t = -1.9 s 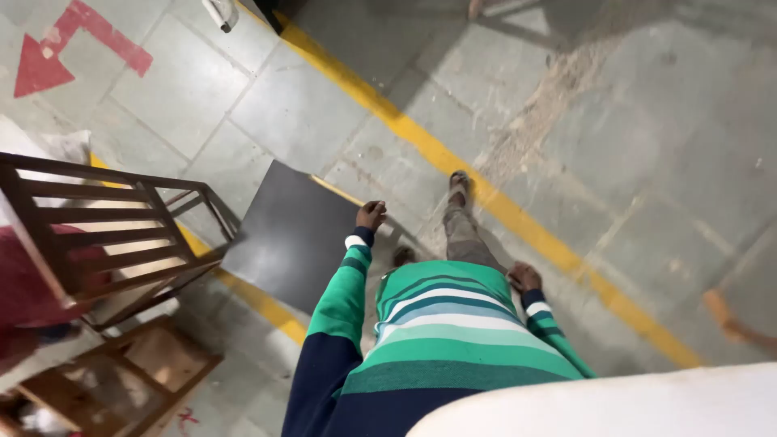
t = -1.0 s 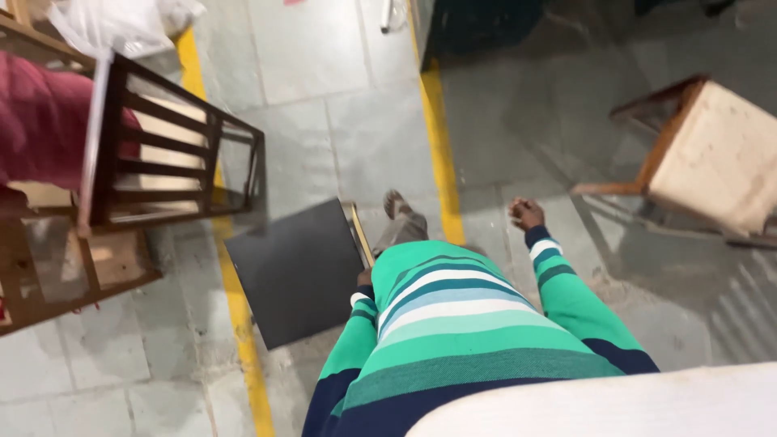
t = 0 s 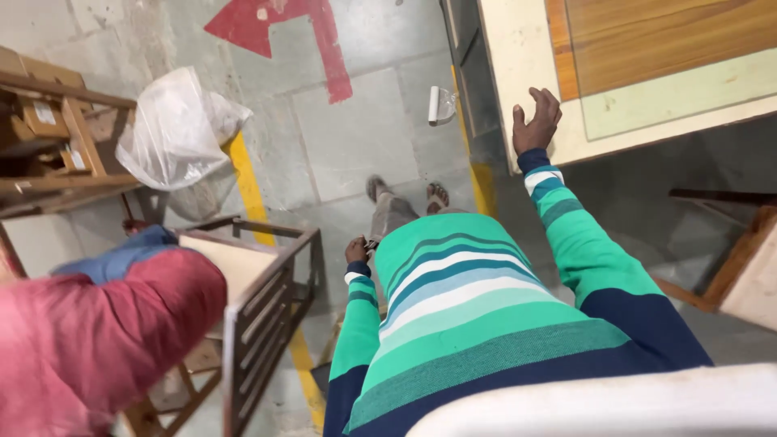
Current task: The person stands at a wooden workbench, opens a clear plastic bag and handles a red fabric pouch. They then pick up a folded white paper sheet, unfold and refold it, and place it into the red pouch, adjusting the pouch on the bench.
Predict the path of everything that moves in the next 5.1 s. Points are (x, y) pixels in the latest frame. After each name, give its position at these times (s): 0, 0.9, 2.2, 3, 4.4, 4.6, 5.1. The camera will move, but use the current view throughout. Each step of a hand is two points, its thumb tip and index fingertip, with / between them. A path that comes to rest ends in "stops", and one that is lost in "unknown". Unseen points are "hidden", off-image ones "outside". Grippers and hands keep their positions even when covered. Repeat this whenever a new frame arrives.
left hand: (360, 227)/(366, 232) (309, 134)/(313, 140) (315, 143)/(319, 149) (279, 109)/(288, 109) (60, 43)/(71, 47) outside outside
right hand: (516, 108)/(530, 89) (493, 98)/(519, 74) (457, 92)/(468, 73) outside outside outside outside

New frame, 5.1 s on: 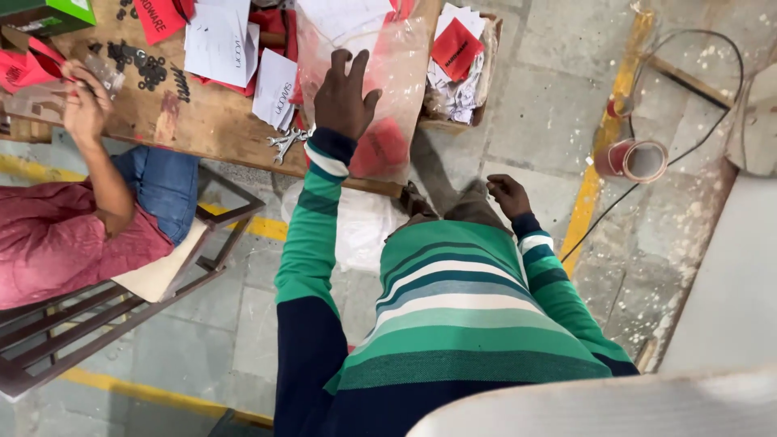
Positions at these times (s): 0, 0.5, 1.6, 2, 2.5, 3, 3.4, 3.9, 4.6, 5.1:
clear plastic bag: (367, 97) (358, 114) (385, 146) (395, 135) (408, 130) (352, 171) (311, 219) (290, 241) (320, 150) (330, 140)
red fabric pouch: (379, 148) (379, 146) (358, 165) (358, 179) (335, 180) (337, 123) (338, 124) (321, 159) hidden hidden
left hand: (376, 93)/(364, 54) (360, 128)/(362, 123) (379, 211)/(377, 200) (378, 208)/(345, 199) (347, 189)/(357, 181) (315, 239)/(323, 228) (287, 306)/(299, 301) (266, 337)/(282, 330) (330, 247)/(332, 237) (310, 201)/(292, 183)
right hand: (488, 184)/(488, 179) (391, 59)/(391, 2) (394, 157)/(390, 158) (380, 159)/(369, 162) (368, 145)/(349, 145) (372, 107)/(360, 108) (372, 105)/(359, 106) (358, 164)/(342, 154) (356, 171)/(348, 153) (361, 147)/(339, 113)

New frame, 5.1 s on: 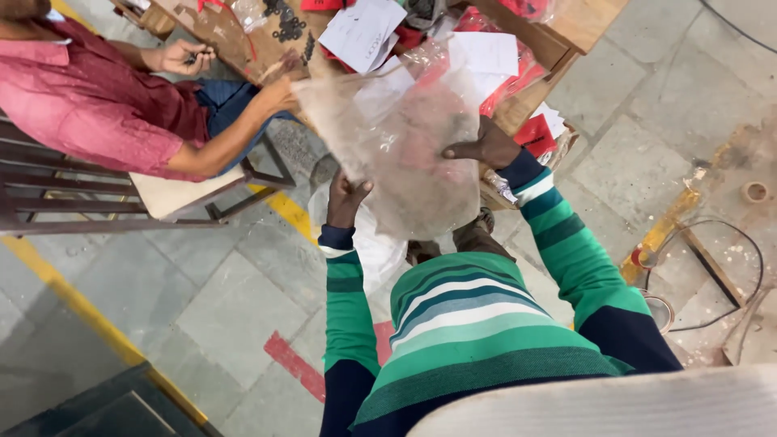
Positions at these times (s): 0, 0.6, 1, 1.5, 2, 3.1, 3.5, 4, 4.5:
clear plastic bag: (403, 148) (404, 139) (403, 144) (419, 180) (420, 178) (434, 174) (442, 184) (455, 198) (448, 208)
left hand: (370, 182)/(363, 162) (369, 169)/(367, 158) (365, 169)/(364, 156) (336, 168)/(358, 157) (373, 190)/(341, 158) (397, 196)/(393, 178) (398, 199)/(395, 185) (366, 190)/(395, 196) (421, 229)/(431, 206)
right hand: (447, 155)/(442, 121) (449, 140)/(447, 130) (456, 140)/(451, 116) (466, 143)/(468, 142) (487, 119)/(467, 105) (474, 190)/(471, 162) (485, 186)/(483, 167) (514, 172)/(509, 182) (471, 170)/(475, 176)

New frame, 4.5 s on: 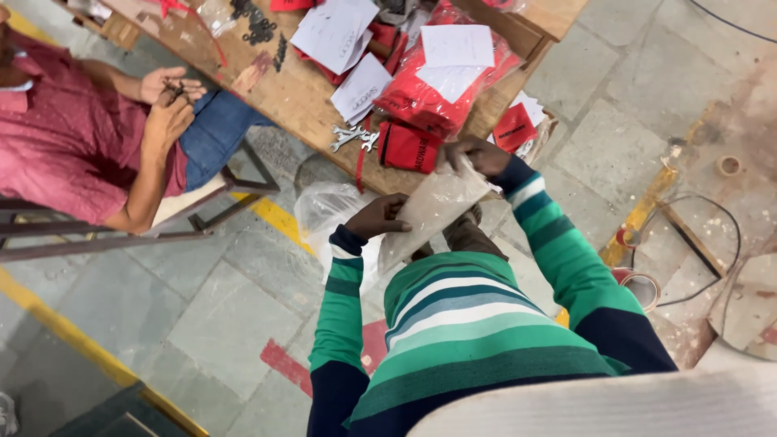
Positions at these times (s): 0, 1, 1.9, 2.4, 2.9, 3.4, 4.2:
clear plastic bag: (435, 206) (434, 184) (439, 172) (425, 188) (419, 197) stops
left hand: (409, 229)/(418, 205) (423, 205)/(425, 193) (428, 217)/(423, 199) (408, 213)/(400, 179) (406, 210)/(402, 192) (418, 215)/(408, 195) (423, 218)/(412, 202)
right hand: (455, 168)/(460, 173) (450, 163)/(437, 156) (455, 143)/(446, 141) (435, 184)/(429, 179) (434, 182)/(425, 157) (433, 208)/(420, 175) (421, 204)/(419, 185)

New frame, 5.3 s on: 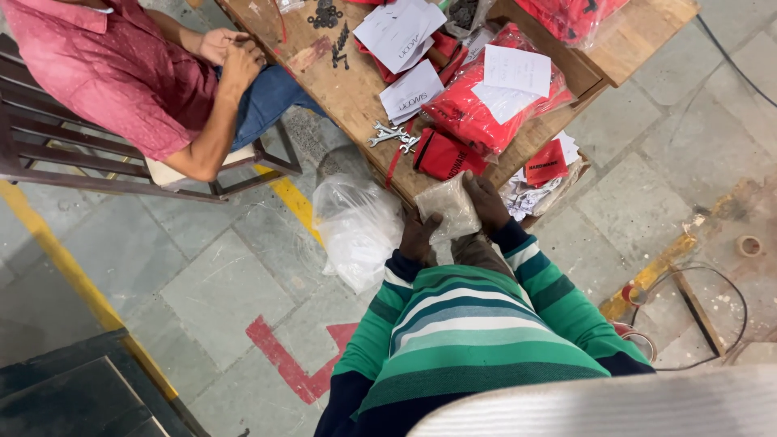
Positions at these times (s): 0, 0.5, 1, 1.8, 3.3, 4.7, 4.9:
left hand: (439, 215)/(441, 200) (446, 215)/(444, 201) (444, 210)/(424, 177) (443, 229)/(428, 186) (440, 218)/(441, 210) (443, 215)/(443, 206) (443, 216)/(442, 203)
right hand: (469, 174)/(460, 190) (459, 182)/(462, 180) (439, 235)/(441, 183) (451, 231)/(447, 192) (456, 221)/(449, 201) stops

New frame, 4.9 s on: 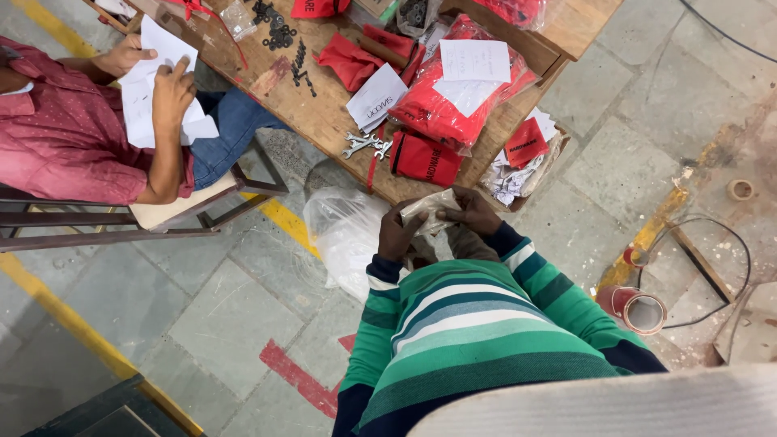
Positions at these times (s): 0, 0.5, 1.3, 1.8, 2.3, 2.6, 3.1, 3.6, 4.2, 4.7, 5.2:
clear plastic bag: (431, 210) (431, 210) (431, 208) (433, 209) (431, 208) (435, 209) (456, 226) (528, 247) (515, 198) (489, 184) (519, 179)
left hand: (425, 214)/(423, 201) (423, 211)/(421, 206) (429, 220)/(425, 211) (433, 221)/(430, 211) (429, 219)/(425, 209) (433, 221)/(432, 211) (451, 239)/(448, 229) (451, 212)/(439, 202) (462, 197)/(451, 193) (465, 203)/(454, 196) (469, 199)/(457, 193)
right hand: (441, 215)/(435, 199) (437, 217)/(434, 201) (440, 211)/(435, 195) (438, 209)/(436, 198) (448, 216)/(442, 188) (454, 214)/(445, 200) (469, 237)/(464, 223) (535, 253)/(536, 245) (520, 202)/(530, 191) (495, 186)/(493, 173) (528, 191)/(526, 182)

